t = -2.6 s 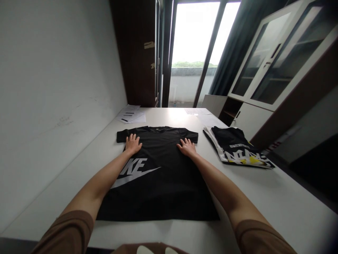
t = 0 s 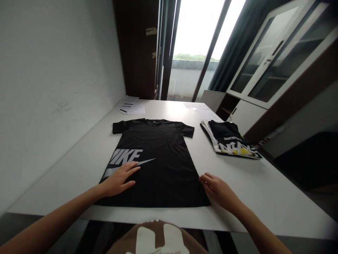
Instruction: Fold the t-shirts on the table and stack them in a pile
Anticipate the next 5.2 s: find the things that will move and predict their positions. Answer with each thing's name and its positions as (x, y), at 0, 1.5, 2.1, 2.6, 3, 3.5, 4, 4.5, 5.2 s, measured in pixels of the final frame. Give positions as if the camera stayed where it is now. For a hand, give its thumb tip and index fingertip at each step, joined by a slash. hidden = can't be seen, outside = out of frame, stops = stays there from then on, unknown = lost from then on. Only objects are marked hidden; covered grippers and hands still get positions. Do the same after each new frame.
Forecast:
left hand: (135, 183)/(142, 169) (144, 138)/(140, 132) (140, 134)/(136, 129) (144, 138)/(140, 133) (147, 143)/(145, 137) (146, 145)/(144, 138) (143, 145)/(141, 138) (142, 145)/(141, 138) unknown
right hand: (203, 182)/(199, 183) (169, 140)/(175, 135) (170, 135)/(173, 131) (173, 136)/(176, 132) (166, 143)/(168, 136) (168, 144)/(170, 138) (172, 143)/(174, 137) stops

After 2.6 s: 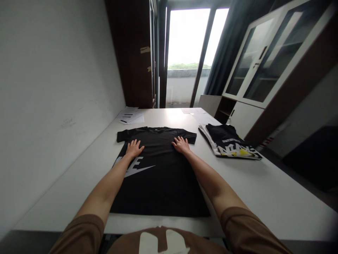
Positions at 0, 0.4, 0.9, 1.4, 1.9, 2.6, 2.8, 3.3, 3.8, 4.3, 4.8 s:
left hand: (144, 147)/(140, 141) (146, 151)/(145, 145) (146, 153)/(144, 146) (143, 153)/(140, 146) (142, 153)/(141, 146) unknown
right hand: (172, 143)/(174, 138) (165, 150)/(166, 143) (167, 151)/(168, 144) (171, 149)/(172, 143) stops

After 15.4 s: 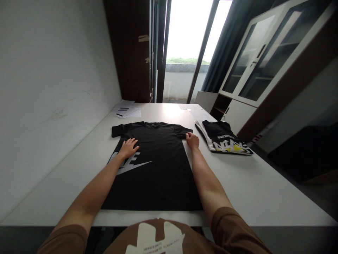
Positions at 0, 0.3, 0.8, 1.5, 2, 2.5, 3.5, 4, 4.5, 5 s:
right hand: (187, 134)/(186, 135) (190, 135)/(189, 135) (189, 137)/(190, 136) (186, 135)/(187, 134) (165, 142)/(166, 136) stops

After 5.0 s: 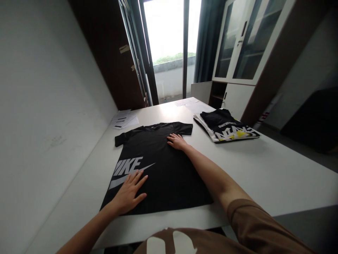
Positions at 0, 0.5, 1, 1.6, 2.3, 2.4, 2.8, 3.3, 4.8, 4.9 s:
left hand: (145, 193)/(148, 175) (131, 181)/(130, 169) (123, 192)/(126, 177) (145, 159)/(145, 151) (138, 149)/(133, 144) (137, 150)/(132, 144) (136, 151)/(131, 145) (148, 144)/(145, 138) (125, 137)/(122, 135) (132, 137)/(131, 133)
right hand: (168, 142)/(167, 137) (167, 143)/(167, 137) (167, 142)/(167, 137) (167, 143)/(167, 137) (166, 143)/(167, 137) (166, 143)/(167, 137) (166, 144)/(167, 140) (161, 138)/(162, 133) (183, 126)/(186, 121) (185, 126)/(188, 122)

